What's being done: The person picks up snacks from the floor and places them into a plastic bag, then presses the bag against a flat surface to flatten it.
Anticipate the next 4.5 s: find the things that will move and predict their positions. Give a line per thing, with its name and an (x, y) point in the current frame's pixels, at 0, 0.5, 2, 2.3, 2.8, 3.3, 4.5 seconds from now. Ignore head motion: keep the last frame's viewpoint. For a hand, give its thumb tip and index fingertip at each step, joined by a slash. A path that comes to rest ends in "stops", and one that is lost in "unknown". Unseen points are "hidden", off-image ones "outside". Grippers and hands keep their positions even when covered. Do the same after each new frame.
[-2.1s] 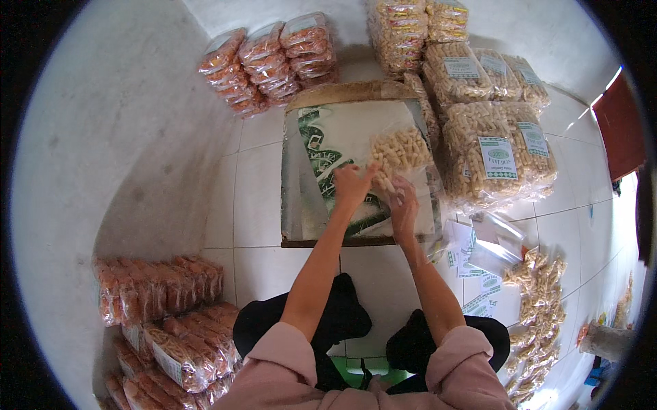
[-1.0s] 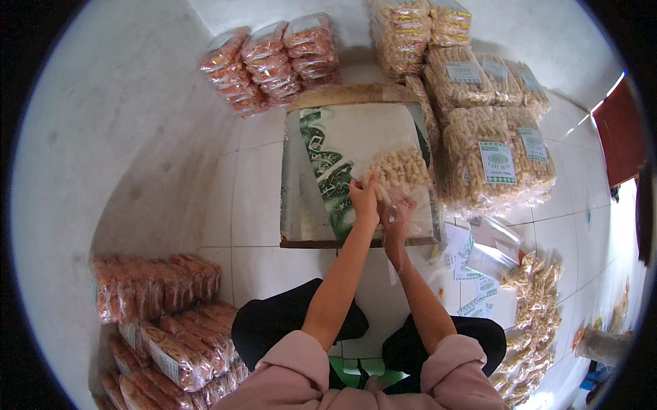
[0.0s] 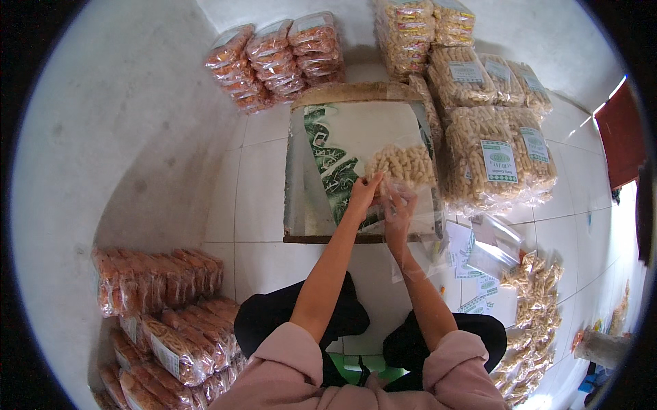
left hand: (382, 171)/(375, 178) (387, 176)/(368, 167) (423, 175)/(428, 155) (423, 184)/(428, 166) (401, 152)/(403, 135) (409, 159)/(414, 137) (379, 171)/(356, 160)
right hand: (388, 200)/(394, 186) (387, 205)/(387, 197) (413, 191)/(427, 176) (417, 182)/(418, 166) (403, 187)/(405, 179) (413, 190)/(424, 179) (387, 186)/(392, 173)

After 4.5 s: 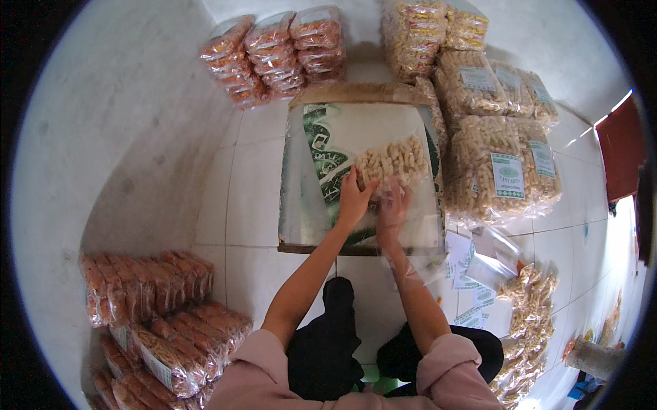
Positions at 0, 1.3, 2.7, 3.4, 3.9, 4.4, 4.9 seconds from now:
left hand: (375, 179)/(351, 165) (372, 172)/(351, 155) (409, 169)/(420, 155) (359, 244)/(358, 228) (526, 292)/(533, 280) (493, 291)/(499, 283) (496, 286)/(502, 274)
right hand: (383, 194)/(390, 180) (375, 203)/(369, 189) (396, 199)/(397, 180) (471, 263)/(474, 254) (556, 325)/(555, 314) (488, 326)/(497, 319) (511, 294)/(520, 287)

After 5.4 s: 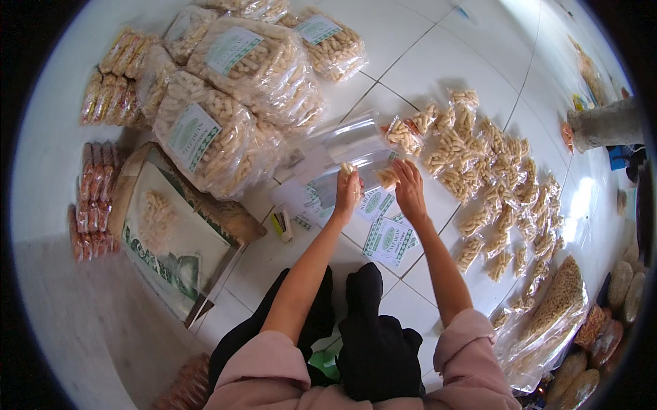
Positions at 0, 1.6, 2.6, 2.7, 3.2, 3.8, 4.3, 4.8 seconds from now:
large clear plastic bag of snack packets: (162, 225) (162, 225) (162, 225) (162, 225) (175, 232) (182, 218) (187, 214) (189, 213)
small packets of pale twisted snacks: (384, 177) (156, 299) (239, 286) (251, 283) (246, 284) (219, 245) (196, 245) (186, 251)
left hand: (361, 173)/(359, 167) (200, 305)/(143, 266) (206, 284)/(171, 262) (217, 283)/(183, 265) (219, 277)/(204, 280) (214, 284)/(209, 288) (172, 261)/(173, 251) (176, 255)/(173, 246)
right hand: (399, 184)/(392, 165) (138, 255)/(148, 257) (226, 262)/(231, 250) (241, 262)/(246, 252) (238, 279)/(242, 269) (208, 238)/(218, 217) (192, 231)/(210, 205) (187, 268)/(196, 229)

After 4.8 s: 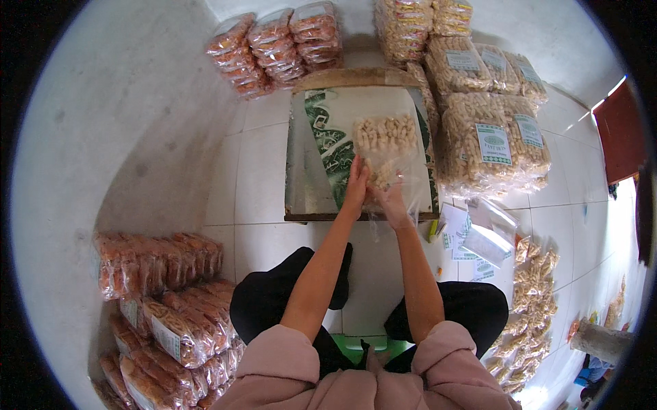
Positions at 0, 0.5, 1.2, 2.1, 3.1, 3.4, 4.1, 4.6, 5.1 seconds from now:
small packets of pale twisted snacks: (384, 174) (395, 175) (395, 165) (392, 170) (386, 159) (388, 161) (386, 155) (389, 160) (389, 160)
left hand: (365, 165)/(356, 155) (366, 167)/(356, 160) (371, 171)/(351, 166) (374, 158)/(350, 166) (356, 139)/(340, 129) (374, 149)/(358, 131) (381, 157)/(365, 132) (392, 165)/(372, 130) (446, 166)/(427, 129)
right hand: (367, 184)/(391, 169) (383, 176)/(385, 172) (384, 180)/(406, 171) (382, 187)/(382, 181) (386, 176)/(404, 159) (383, 182)/(399, 162) (380, 174)/(395, 163) (395, 180)/(399, 175) (439, 220)/(439, 217)

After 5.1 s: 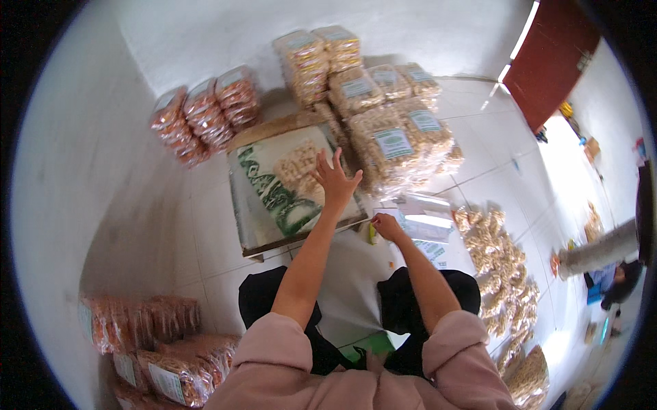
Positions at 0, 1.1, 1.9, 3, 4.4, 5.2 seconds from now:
small packets of pale twisted snacks: (464, 217) (464, 217) (449, 223) (481, 182) (384, 218) (343, 227)
left hand: (360, 174)/(336, 150) (442, 239)/(442, 230) (449, 218)/(447, 216) (449, 159)/(463, 159) (348, 209)/(340, 205) (345, 217)/(332, 213)
right hand: (374, 221)/(374, 219) (453, 240)/(462, 231) (468, 224)/(473, 210) (459, 200)/(486, 172) (378, 229)/(393, 214) (339, 233)/(347, 219)

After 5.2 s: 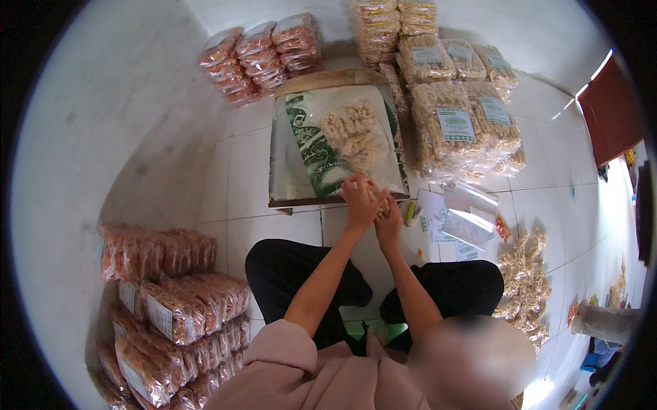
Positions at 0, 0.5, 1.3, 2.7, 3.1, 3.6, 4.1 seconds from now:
small packets of pale twisted snacks: (379, 201) (356, 171) (343, 160) (348, 163) stops
left hand: (385, 190)/(371, 182) (345, 155)/(336, 153) (358, 162)/(335, 159) (356, 163)/(336, 149) (352, 163)/(333, 149) (353, 163)/(334, 149) (357, 161)/(336, 148)
right hand: (374, 205)/(386, 192) (353, 181)/(362, 165) (353, 184)/(359, 158) (371, 171)/(376, 160) (365, 172)/(366, 153) (362, 170)/(361, 151) (371, 161)/(377, 152)

